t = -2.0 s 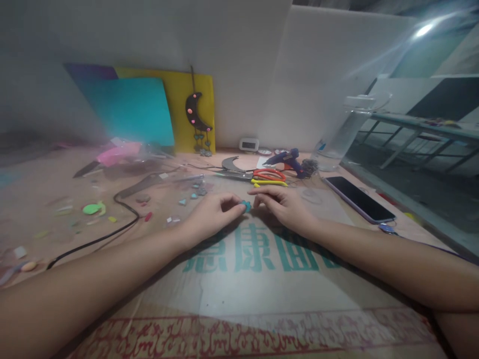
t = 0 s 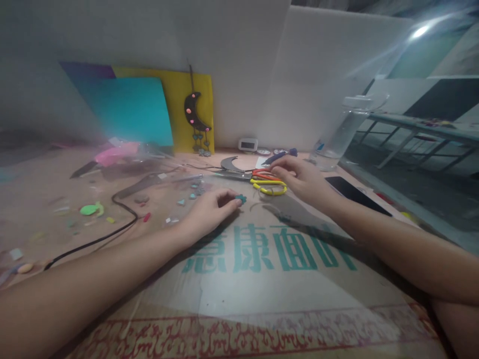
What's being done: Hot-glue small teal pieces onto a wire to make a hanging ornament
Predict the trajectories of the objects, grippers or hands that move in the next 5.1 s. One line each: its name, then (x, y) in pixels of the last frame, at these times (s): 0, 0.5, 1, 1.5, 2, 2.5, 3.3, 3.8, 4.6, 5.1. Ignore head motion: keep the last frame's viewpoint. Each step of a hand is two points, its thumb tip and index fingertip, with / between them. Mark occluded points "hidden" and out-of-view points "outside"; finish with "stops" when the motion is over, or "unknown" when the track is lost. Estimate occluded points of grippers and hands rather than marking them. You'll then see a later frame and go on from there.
small teal star piece: (241, 198) (244, 199) (242, 198) (236, 189) stops
blue hot glue gun: (283, 156) (297, 148) (307, 143) (281, 177) (276, 192) stops
left hand: (241, 201)/(239, 206) (243, 203)/(242, 207) (241, 201)/(240, 204) (236, 193)/(233, 199) (235, 192)/(230, 195) stops

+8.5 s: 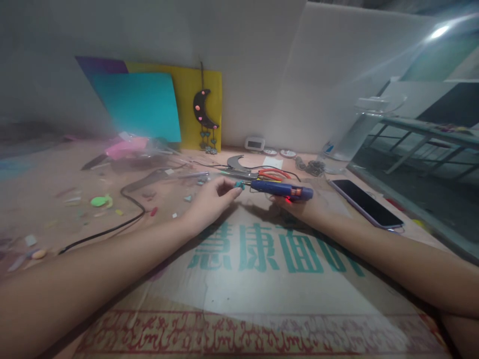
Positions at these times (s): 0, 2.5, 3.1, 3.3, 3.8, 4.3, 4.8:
small teal star piece: (239, 184) (242, 188) (243, 188) (243, 187) (243, 187) (248, 194) (249, 197)
blue hot glue gun: (282, 190) (292, 158) stops
short thin wire: hidden (275, 214) (275, 214) (275, 214) (267, 211) (260, 213) (257, 208)
left hand: (242, 190)/(237, 192) (244, 192)/(238, 195) (245, 192)/(239, 196) (245, 193)/(241, 196) (244, 190)/(243, 200) (247, 198)/(246, 202) (248, 200)/(247, 205)
right hand: (270, 196)/(278, 198) (301, 157)/(308, 148) (274, 177)/(273, 180) (257, 227)/(256, 208) (264, 204)/(262, 208) (261, 211)/(257, 215) (265, 205)/(259, 208)

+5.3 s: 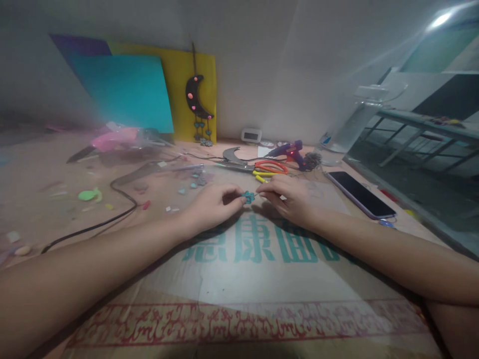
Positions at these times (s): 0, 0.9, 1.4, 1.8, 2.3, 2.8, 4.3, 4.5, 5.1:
right hand: (263, 192)/(259, 195) (258, 195)/(257, 200) (257, 199)/(256, 203) (258, 197)/(253, 198) (255, 201)/(256, 202) (255, 201)/(257, 203) (255, 200)/(251, 198) (255, 197)/(254, 203) (256, 197)/(249, 199)

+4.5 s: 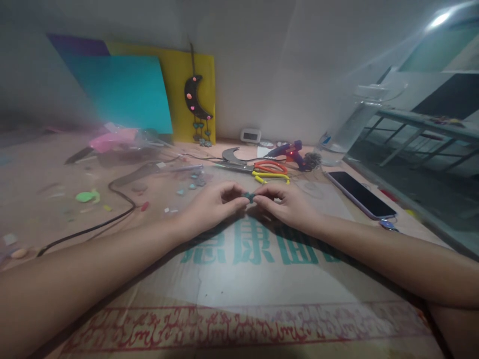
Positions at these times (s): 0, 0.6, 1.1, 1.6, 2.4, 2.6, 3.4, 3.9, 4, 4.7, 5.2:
left hand: (248, 201)/(246, 202) (246, 197)/(244, 202) (246, 198)/(245, 200) (247, 200)/(245, 204) (250, 199)/(246, 204) (249, 197)/(244, 204) (247, 199)/(241, 203) (249, 203)/(244, 206) (250, 204)/(244, 206) (247, 199)/(244, 206) (236, 178)/(241, 186)
right hand: (254, 198)/(253, 203) (256, 198)/(249, 200) (252, 198)/(243, 191) (250, 198)/(254, 198) (248, 201)/(254, 202) (250, 205)/(252, 202) (253, 196)/(251, 197) (250, 198)/(255, 198) (251, 198)/(255, 199) (250, 204)/(254, 205) (251, 201)/(254, 201)

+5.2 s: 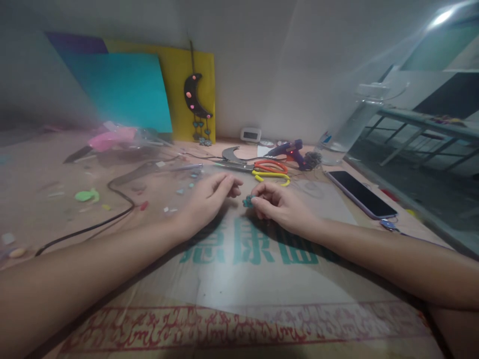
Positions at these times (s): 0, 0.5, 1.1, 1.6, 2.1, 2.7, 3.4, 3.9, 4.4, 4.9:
small teal star piece: (248, 201) (252, 191) (251, 193) (251, 194) (251, 194) (249, 196) (246, 203) (248, 198) stops
left hand: (236, 177)/(241, 186) (240, 186)/(235, 185) (234, 182)/(237, 182) (233, 184)/(238, 180) unknown
right hand: (251, 200)/(254, 201) (253, 188)/(258, 192) (253, 192)/(257, 193) (253, 192)/(257, 194) (253, 192)/(257, 194) (251, 194)/(256, 197) (249, 201)/(253, 203) (251, 195)/(256, 199) stops

